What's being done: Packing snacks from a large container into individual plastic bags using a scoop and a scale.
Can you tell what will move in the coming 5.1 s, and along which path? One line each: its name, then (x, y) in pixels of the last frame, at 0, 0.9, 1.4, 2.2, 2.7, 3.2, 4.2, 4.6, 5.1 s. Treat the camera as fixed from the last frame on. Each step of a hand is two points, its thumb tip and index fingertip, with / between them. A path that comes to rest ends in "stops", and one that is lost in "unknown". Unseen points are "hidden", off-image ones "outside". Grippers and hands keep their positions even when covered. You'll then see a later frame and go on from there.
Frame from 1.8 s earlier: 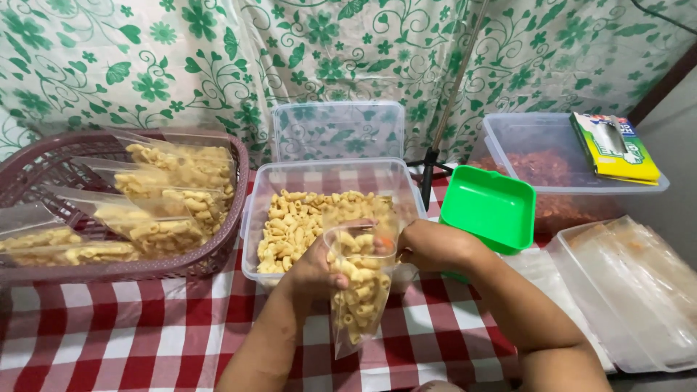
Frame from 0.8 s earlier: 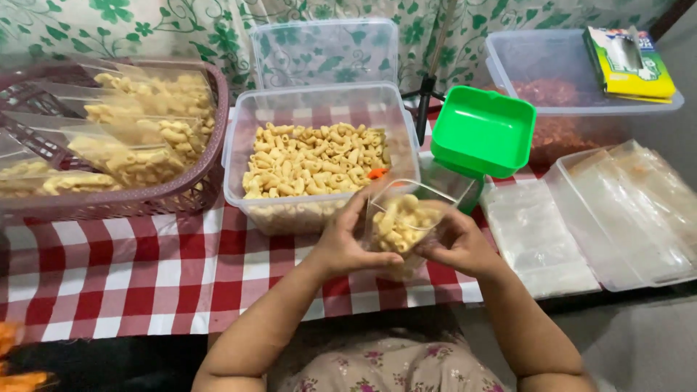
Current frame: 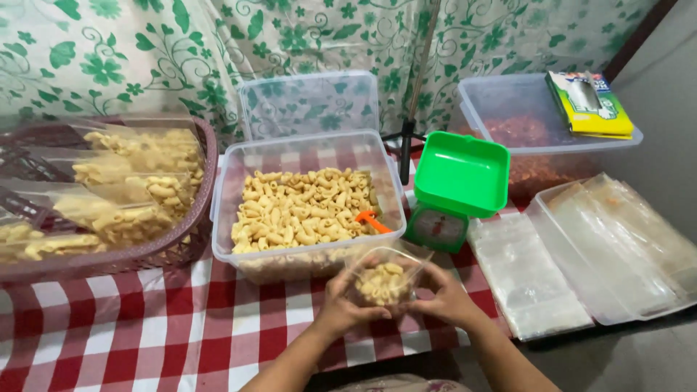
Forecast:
clear zip bag of yellow snacks: (384, 282) (357, 293) (326, 308) (320, 301) (321, 278) (330, 261) (321, 261) (322, 265) (331, 269)
orange plastic scoop: (371, 221) (371, 221) (371, 221) (340, 201) (350, 177) (375, 88) (370, 231) (364, 165) (333, 162)
left hand: (387, 312)/(374, 259) (370, 320)/(345, 267) (328, 328)/(320, 288) (305, 299)/(280, 234) (305, 255)/(284, 202) (317, 222)/(292, 176) (305, 259)/(272, 204) (308, 257)/(278, 204) (316, 258)/(287, 203)
right hand: (401, 306)/(400, 263) (403, 314)/(390, 258) (370, 228)/(362, 208) (337, 209)/(345, 211) (342, 154)/(344, 163) (393, 27)/(387, 25) (345, 200)/(338, 204) (368, 114)/(365, 114) (368, 197)/(359, 182)

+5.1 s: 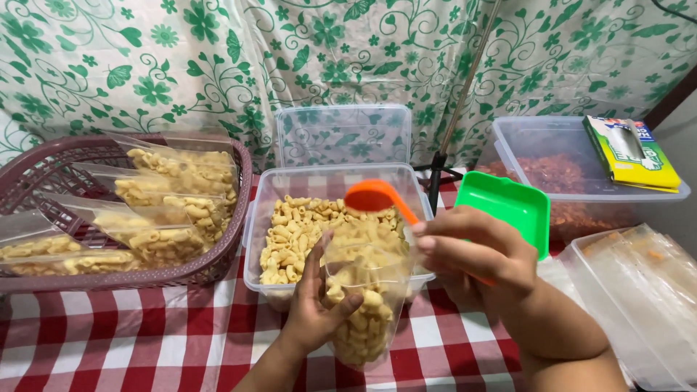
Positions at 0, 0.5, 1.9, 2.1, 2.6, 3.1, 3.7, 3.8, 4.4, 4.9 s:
clear zip bag of yellow snacks: (365, 303) (357, 305) (411, 344) (417, 345) (629, 229) (544, 203) (526, 208) (526, 208) (524, 209) (573, 202)
orange plastic scoop: (401, 209) (391, 249) (397, 265) stops
left hand: (359, 295)/(328, 233) (350, 310)/(321, 245) (421, 333)/(418, 311) (422, 327)/(421, 321) (395, 336)/(407, 310) (379, 335)/(387, 313) (379, 329)/(386, 315) (380, 328)/(387, 315) (384, 323)/(391, 309) (385, 332)/(392, 318)
right hand: (436, 248)/(428, 233) (398, 262)/(391, 256) (428, 335)/(425, 312) (440, 335)/(437, 329) outside (607, 217)/(636, 203) (605, 276)/(611, 262) (599, 276)/(608, 260) (588, 234)/(582, 217) (656, 224)/(652, 202)

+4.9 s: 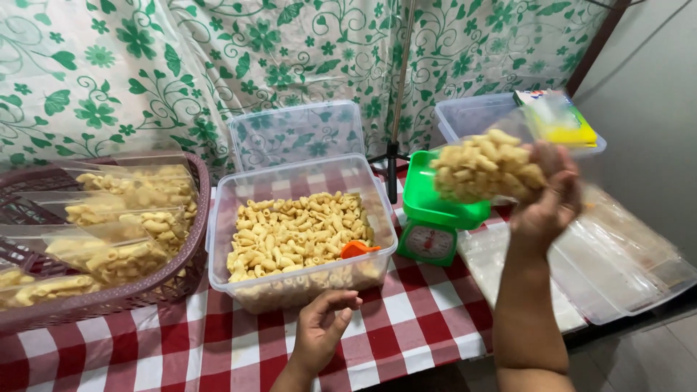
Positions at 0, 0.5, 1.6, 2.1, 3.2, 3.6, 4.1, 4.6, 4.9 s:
clear zip bag of yellow snacks: (501, 166) (407, 321) (382, 321) (382, 323) (385, 321) stops
left hand: (349, 309)/(356, 297) (367, 359)/(367, 297) (376, 306)/(376, 302) (380, 304)/(378, 304) (381, 303)/(382, 302) stops
right hand: (566, 172)/(562, 154) (436, 291)/(421, 282) (383, 310)/(382, 302) (383, 311)/(381, 300) (389, 304)/(389, 298) (386, 301)/(390, 292) stops

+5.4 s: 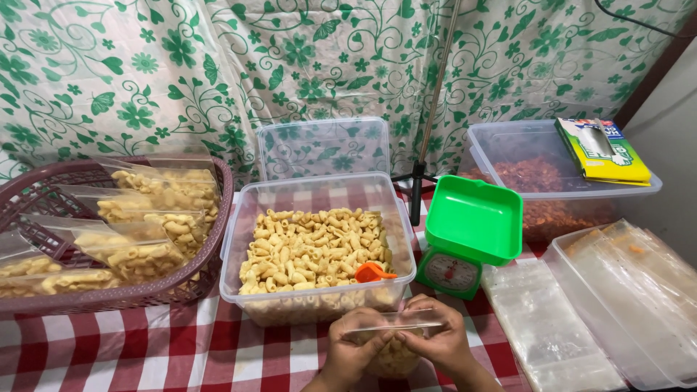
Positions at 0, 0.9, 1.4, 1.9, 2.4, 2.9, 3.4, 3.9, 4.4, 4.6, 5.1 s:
left hand: (391, 332)/(387, 329) (389, 331)/(389, 329) (393, 335)/(390, 329) (392, 333)/(390, 328) (391, 333)/(391, 330) (394, 333)/(392, 331) (396, 335)/(394, 337) (397, 337)/(397, 337) (392, 342)/(396, 332) (392, 342)/(393, 335) (379, 339)/(377, 337)
right hand: (396, 334)/(404, 318) (395, 334)/(404, 323) (398, 335)/(406, 317) (398, 332)/(409, 322) (397, 335)/(408, 320) (400, 334)/(409, 324) (401, 338)/(412, 327) (403, 338)/(413, 328) (401, 341)/(406, 330) (401, 339)/(408, 338) (414, 338)/(418, 335)

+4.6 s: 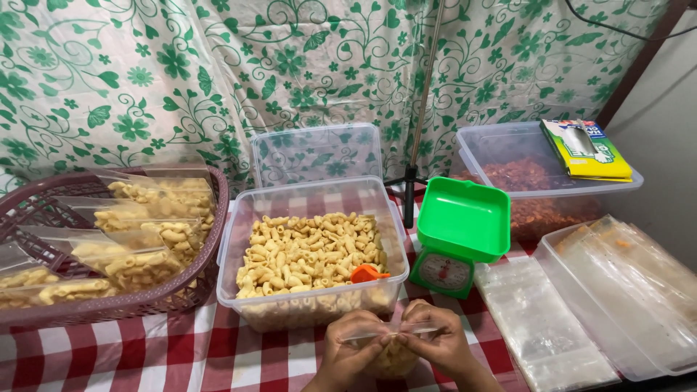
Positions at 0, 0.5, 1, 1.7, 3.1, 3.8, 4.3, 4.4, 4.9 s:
clear zip bag of yellow snacks: (393, 353) (390, 349) (391, 347) (390, 346) (391, 354) (382, 364) (374, 360) (373, 359) (365, 363)
left hand: (387, 339)/(389, 332) (375, 337)/(373, 336) (363, 336)/(359, 337) (351, 337)/(350, 336) (389, 373)/(392, 332) (358, 355)/(379, 329) outside/(367, 323) outside/(369, 329) outside/(348, 334)
right hand: (397, 336)/(404, 335) (410, 335)/(413, 331) (422, 331)/(426, 328) (427, 331)/(429, 327) (414, 365)/(398, 325) (403, 337)/(410, 337) (400, 335)/(393, 332) stops

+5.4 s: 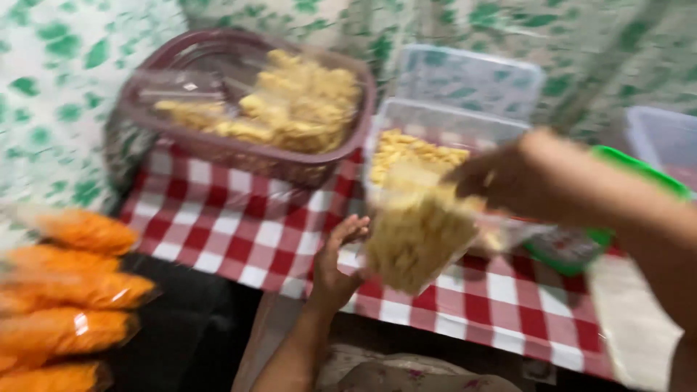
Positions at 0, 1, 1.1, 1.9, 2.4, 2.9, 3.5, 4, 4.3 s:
clear zip bag of yellow snacks: (419, 231) (234, 106) (236, 97) hidden hidden hidden hidden hidden hidden
empty clear plastic bag: hidden hidden hidden outside outside outside outside outside (601, 360)
left hand: (364, 279)/(353, 222) (240, 276)/(245, 257) (252, 269)/(257, 250) (623, 331)/(639, 313) (598, 335)/(603, 275) (600, 336)/(622, 302) outside/(687, 318) (519, 327)/(482, 310) (405, 277)/(396, 275)
right hand: (472, 188)/(451, 188) (216, 76)/(225, 78) (219, 61)/(224, 62) outside (604, 356)/(667, 338) (604, 359)/(668, 347) outside (601, 368)/(614, 332) (542, 336)/(551, 308)

